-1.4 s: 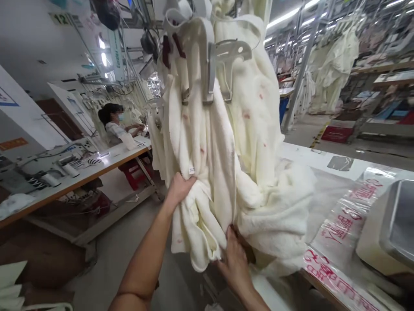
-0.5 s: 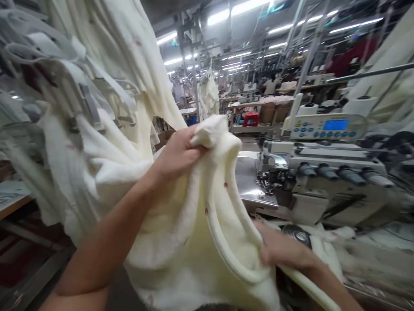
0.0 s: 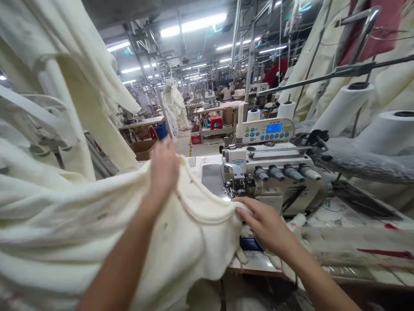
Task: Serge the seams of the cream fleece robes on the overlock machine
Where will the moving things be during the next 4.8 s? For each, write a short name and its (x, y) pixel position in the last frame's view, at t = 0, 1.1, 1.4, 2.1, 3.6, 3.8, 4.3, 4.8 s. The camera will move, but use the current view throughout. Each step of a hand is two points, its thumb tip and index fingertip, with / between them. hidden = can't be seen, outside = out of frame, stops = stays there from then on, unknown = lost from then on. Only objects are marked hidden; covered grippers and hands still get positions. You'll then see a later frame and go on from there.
cream fleece robe: (120, 229) (162, 221) (156, 219) (151, 224) (152, 229) (151, 231) (158, 224) (146, 216)
left hand: (187, 166)/(192, 159) (229, 199)/(229, 204) (227, 196)/(229, 201) (228, 199)/(229, 203) (242, 234)/(251, 226) (249, 232)/(256, 230) (223, 187)/(220, 185) (217, 173)/(216, 168)
right hand: (239, 210)/(234, 209) (247, 200)/(245, 204) (253, 205)/(253, 201) (249, 223)/(250, 227) (248, 230)/(249, 214) (256, 233)/(249, 222) (253, 226)/(248, 221) (249, 209)/(246, 206)

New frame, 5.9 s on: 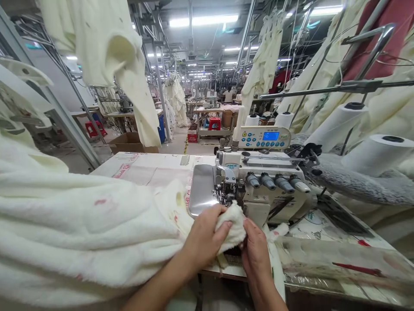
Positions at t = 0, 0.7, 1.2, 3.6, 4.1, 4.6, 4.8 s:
cream fleece robe: (97, 225) (64, 246) (63, 248) (102, 228) (102, 226) (83, 231) (70, 235)
left hand: (232, 222)/(233, 222) (195, 214)/(192, 218) (186, 191)/(184, 201) (179, 212)/(178, 210) (180, 209)/(178, 203) (192, 220)/(186, 214) (179, 222)/(179, 212)
right hand: (239, 216)/(238, 226) (201, 258)/(192, 265) (230, 255)/(224, 251) unknown

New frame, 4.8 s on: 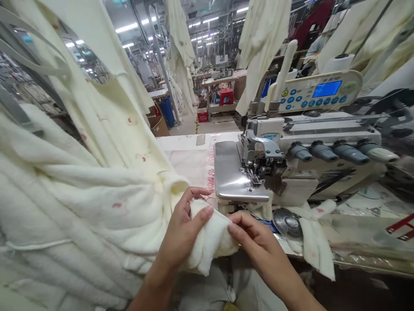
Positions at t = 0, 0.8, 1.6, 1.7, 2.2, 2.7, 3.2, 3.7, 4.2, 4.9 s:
cream fleece robe: (103, 220) (101, 216) (101, 216) (108, 213) (137, 197) (130, 203) stops
metal tweezers: hidden hidden hidden hidden hidden (371, 173) (286, 202) (282, 200) (278, 197) (279, 182)
left hand: (211, 205)/(207, 194) (207, 219)/(208, 216) (214, 228)/(213, 222) (215, 227)/(213, 222) (197, 150)/(193, 140) (235, 170)/(235, 163) (243, 169)/(238, 155) stops
right hand: (226, 221)/(222, 232) (224, 221)/(221, 234) (223, 223)/(220, 235) (225, 224)/(220, 234) (323, 190)/(326, 197) (343, 184)/(377, 188) (268, 187)/(268, 184) (265, 184)/(266, 182) (263, 184)/(262, 180) (267, 174)/(262, 174)

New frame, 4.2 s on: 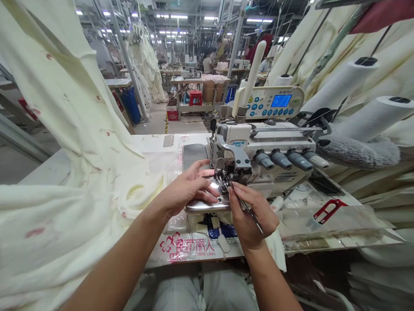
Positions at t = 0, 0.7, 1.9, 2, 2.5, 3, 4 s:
metal tweezers: (246, 207) (248, 193) (254, 208) (253, 208) (251, 209) (249, 268) (266, 206)
left hand: (215, 183)/(212, 163) (214, 181)/(210, 163) (212, 179)/(210, 174) (213, 179)/(211, 173) (216, 180)/(211, 166) (253, 250)/(260, 256) (208, 189)/(208, 181)
right hand: (232, 192)/(231, 191) (236, 184)/(232, 184) (235, 192)/(237, 189) (235, 193)/(237, 189) (235, 194)/(232, 190) (278, 301)/(268, 304) (242, 189)/(247, 189)

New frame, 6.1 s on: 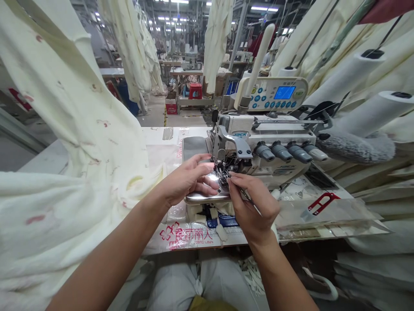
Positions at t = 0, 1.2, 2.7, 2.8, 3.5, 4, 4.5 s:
metal tweezers: (245, 194) (244, 193) (271, 182) (273, 182) (289, 188) (255, 205) (259, 197)
left hand: (214, 165)/(212, 158) (215, 166)/(214, 158) (227, 174)/(228, 168) (228, 174)/(231, 169) (216, 170)/(219, 172) stops
right hand: (233, 184)/(229, 182) (232, 182)/(228, 180) (250, 173)/(255, 175) (251, 172)/(255, 174) (283, 182)/(260, 184) (241, 195)/(239, 190) (241, 187)/(241, 184)

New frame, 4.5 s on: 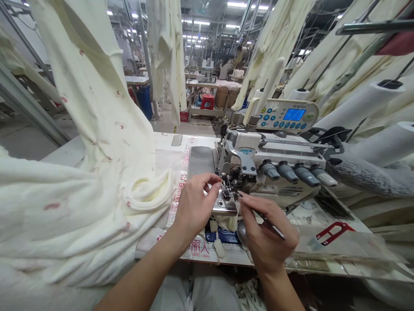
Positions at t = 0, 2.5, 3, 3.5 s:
black thread snips: hidden (335, 240) (350, 240) (291, 264)
left hand: (218, 184)/(224, 185) (246, 251)/(228, 238) (236, 240)/(228, 236) (254, 265)/(248, 238)
right hand: (243, 202)/(243, 199) (335, 230)/(331, 233) (367, 250)/(352, 238) (287, 257)/(276, 242)

